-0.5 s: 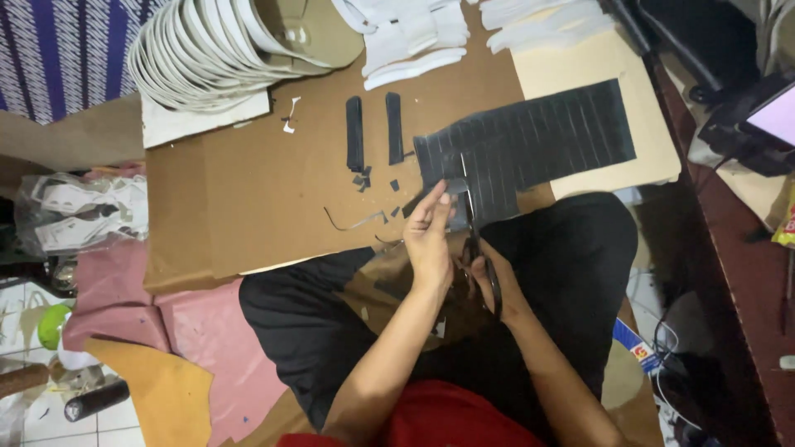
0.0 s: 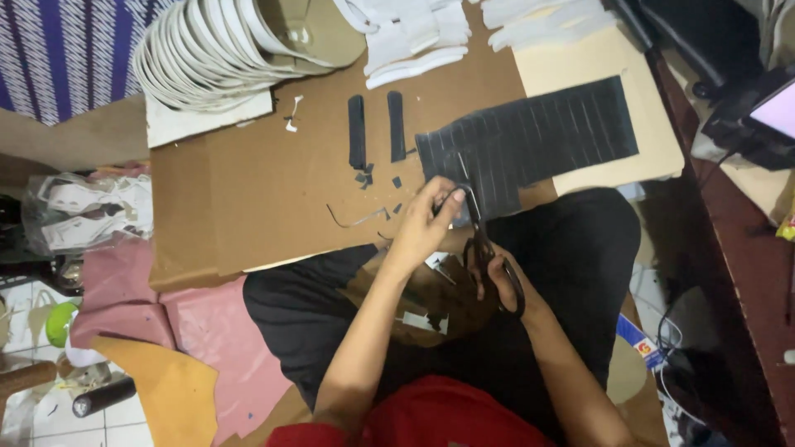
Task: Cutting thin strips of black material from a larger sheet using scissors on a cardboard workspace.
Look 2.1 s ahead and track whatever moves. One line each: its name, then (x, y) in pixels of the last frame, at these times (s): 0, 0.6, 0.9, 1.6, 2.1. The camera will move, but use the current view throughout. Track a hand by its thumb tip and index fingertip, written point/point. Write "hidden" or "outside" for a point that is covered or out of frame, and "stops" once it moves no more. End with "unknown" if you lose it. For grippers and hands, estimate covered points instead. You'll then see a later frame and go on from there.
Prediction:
left hand: (462, 194)/(462, 199) (470, 197)/(476, 200) (469, 196)/(474, 200) (458, 205)/(462, 202) (455, 192)/(453, 183)
right hand: (497, 258)/(468, 267) (492, 259)/(462, 236) (495, 261)/(464, 261) (492, 269)/(474, 281) (492, 266)/(476, 286)

